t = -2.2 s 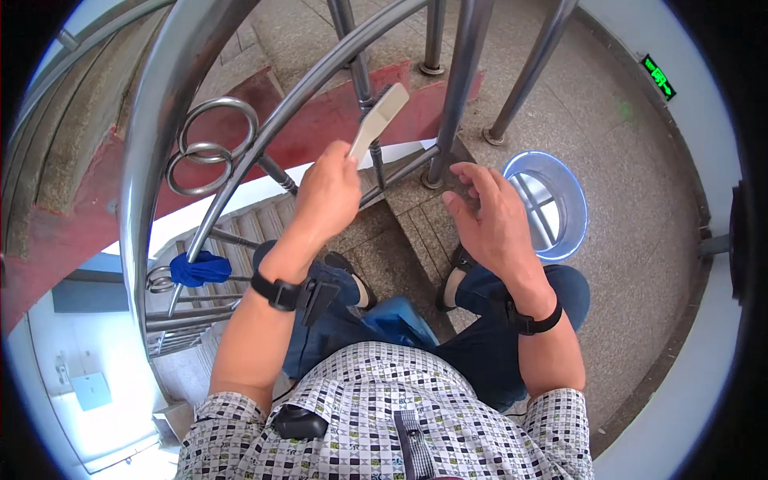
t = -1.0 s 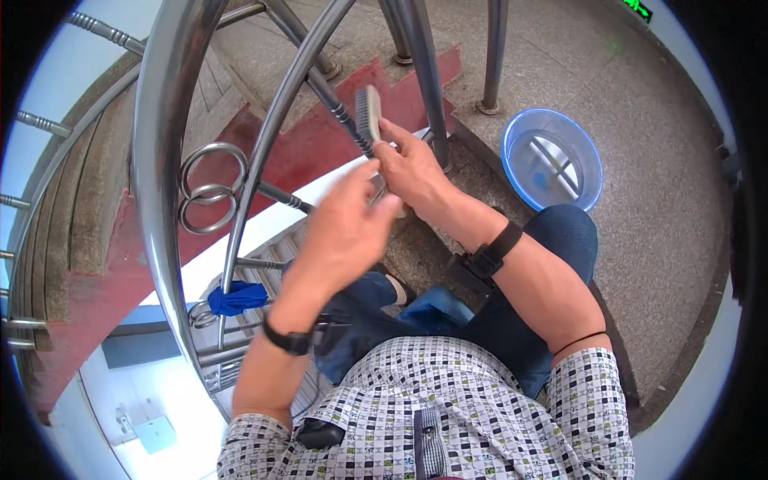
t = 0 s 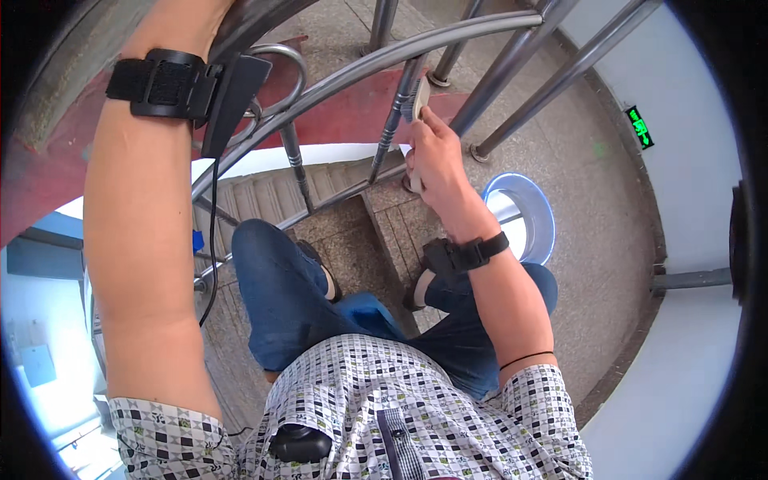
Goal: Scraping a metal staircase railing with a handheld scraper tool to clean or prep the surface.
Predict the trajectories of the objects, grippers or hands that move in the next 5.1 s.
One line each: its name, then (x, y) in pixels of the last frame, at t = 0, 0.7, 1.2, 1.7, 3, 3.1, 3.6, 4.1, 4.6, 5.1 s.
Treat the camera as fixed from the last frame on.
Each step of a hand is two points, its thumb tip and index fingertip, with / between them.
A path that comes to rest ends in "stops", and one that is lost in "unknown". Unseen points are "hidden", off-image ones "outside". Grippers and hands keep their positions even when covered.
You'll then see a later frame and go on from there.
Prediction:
beige long-handled scrub brush: (418, 122) (414, 122) (404, 146) (415, 131) (394, 125) (413, 115) (433, 150) (436, 129) (389, 109) (426, 122)
right hand: (413, 124)/(405, 106) (411, 117)/(403, 118) (403, 146)/(395, 129) (411, 131)/(401, 121) (392, 116)/(411, 108) (409, 110)/(427, 100) (443, 172)/(455, 150) (453, 137)/(460, 135) (411, 121)/(414, 116) (449, 128)/(453, 127)

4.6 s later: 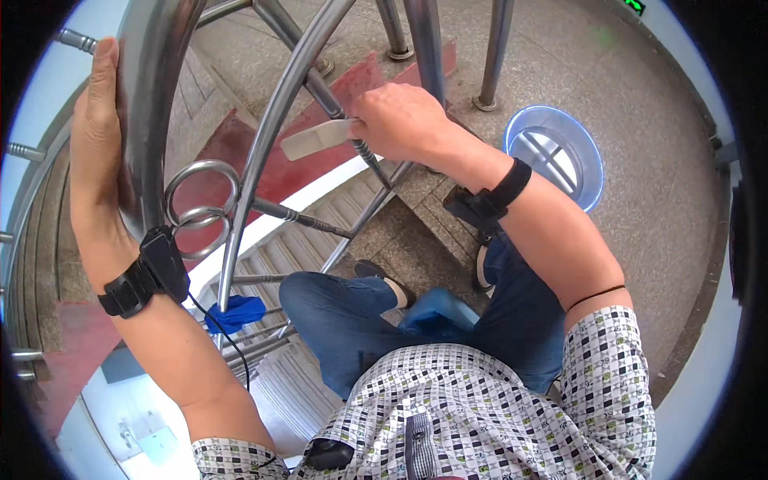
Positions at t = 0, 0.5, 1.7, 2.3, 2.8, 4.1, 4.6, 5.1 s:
beige long-handled scrub brush: (338, 131) (379, 122) (350, 179) (353, 158) (367, 132) (362, 163) (367, 126) (366, 158)
left hand: (115, 46)/(149, 57) (109, 49)/(145, 68) (113, 43)/(150, 65) (102, 46)/(139, 48) (117, 27)/(162, 47) (117, 41)/(154, 60) (117, 40)/(150, 57) (114, 35)/(150, 45)
right hand: (364, 130)/(368, 121) (403, 115)/(411, 110) (348, 174)/(338, 195) (350, 156)/(341, 172) (364, 123)/(358, 141) (355, 158)/(352, 180) (362, 118)/(365, 137) (357, 151)/(355, 174)

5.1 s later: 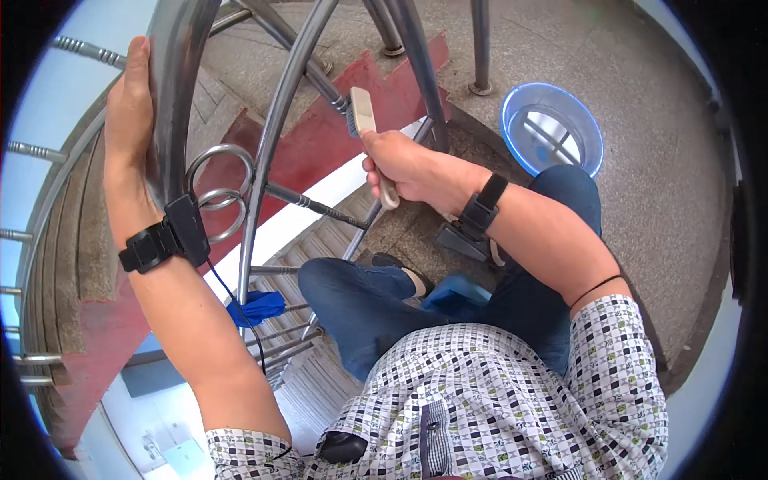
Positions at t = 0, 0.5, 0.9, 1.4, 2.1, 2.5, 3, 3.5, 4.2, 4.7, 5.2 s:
beige long-handled scrub brush: (371, 139) (364, 145) (371, 120) (358, 152) (349, 150) (364, 128) (359, 126) (404, 59) (386, 105) (364, 117) (371, 108)
left hand: (138, 38)/(166, 50) (142, 33)/(167, 57) (144, 25)/(171, 45) (147, 21)/(173, 46) (143, 30)/(167, 51) (144, 28)/(169, 52) (134, 35)/(159, 60) (140, 33)/(168, 56) (137, 41)/(169, 69) (144, 45)/(166, 56) (144, 49)/(171, 70)
right hand: (362, 133)/(362, 154) (362, 137)/(359, 159) (368, 112)/(362, 129) (356, 143)/(346, 161) (347, 142)/(336, 165) (364, 120)/(354, 140) (358, 117)/(351, 138) (403, 68)/(406, 82) (406, 95)/(407, 90) (385, 108)/(383, 103) (389, 95)/(395, 92)

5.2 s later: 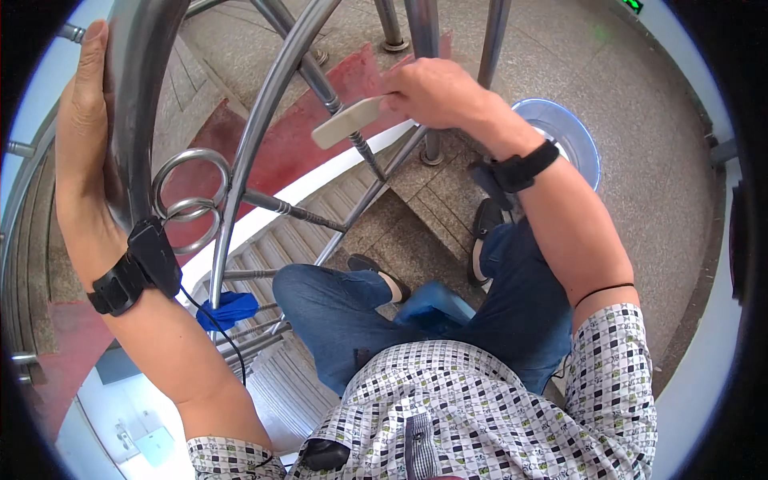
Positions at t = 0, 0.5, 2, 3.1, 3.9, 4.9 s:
beige long-handled scrub brush: (367, 110) (372, 111) (356, 118) (372, 109) (421, 93) (387, 156)
left hand: (111, 32)/(144, 54) (108, 31)/(141, 52) (98, 29)/(132, 53) (103, 27)/(136, 53) (102, 32)/(135, 56) outside/(157, 28)
right hand: (390, 99)/(396, 95) (393, 102)/(396, 94) (373, 114)/(382, 107) (393, 102)/(396, 94) (441, 89)/(448, 86) (382, 149)/(380, 172)

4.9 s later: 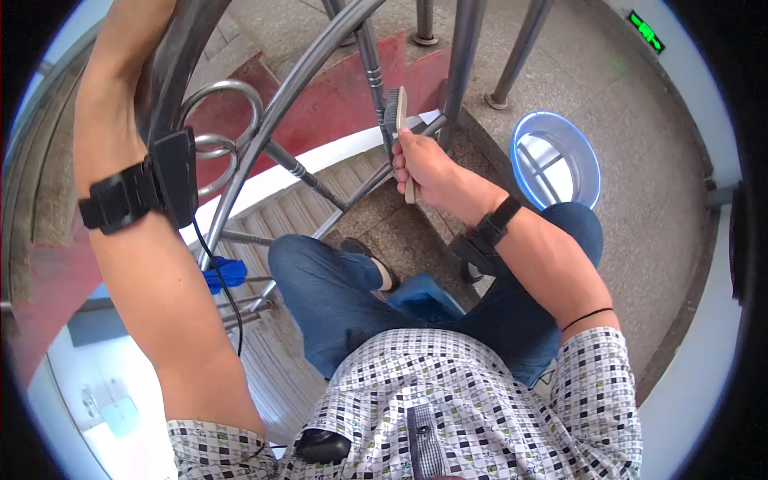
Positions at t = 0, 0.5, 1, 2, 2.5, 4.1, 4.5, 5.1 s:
beige long-handled scrub brush: (402, 137) (391, 144) (399, 123) (378, 134) (371, 135) (556, 162) (560, 178) (580, 130)
right hand: (399, 129)/(393, 151) (389, 135)/(384, 156) (398, 113)/(393, 133) (371, 127)/(362, 145) (366, 132)/(356, 146) (554, 168)/(553, 179) (558, 190)/(559, 196) (580, 140)/(581, 149)

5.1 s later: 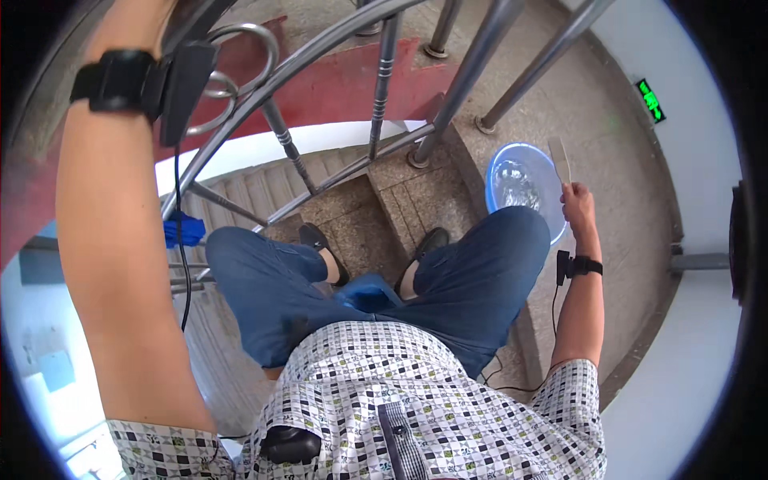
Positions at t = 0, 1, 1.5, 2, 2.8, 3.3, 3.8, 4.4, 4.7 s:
beige long-handled scrub brush: (565, 178) (422, 130) (398, 117) (404, 117) (409, 117) (426, 120) (397, 116) (406, 116) (397, 114)
right hand: (563, 187)/(562, 196) (439, 144)/(438, 135) (416, 131)/(415, 125) (423, 131)/(424, 126) (431, 128)/(435, 128) (445, 126)/(451, 130) (419, 121)/(421, 120) (424, 116)/(429, 114) (421, 115)/(425, 114)

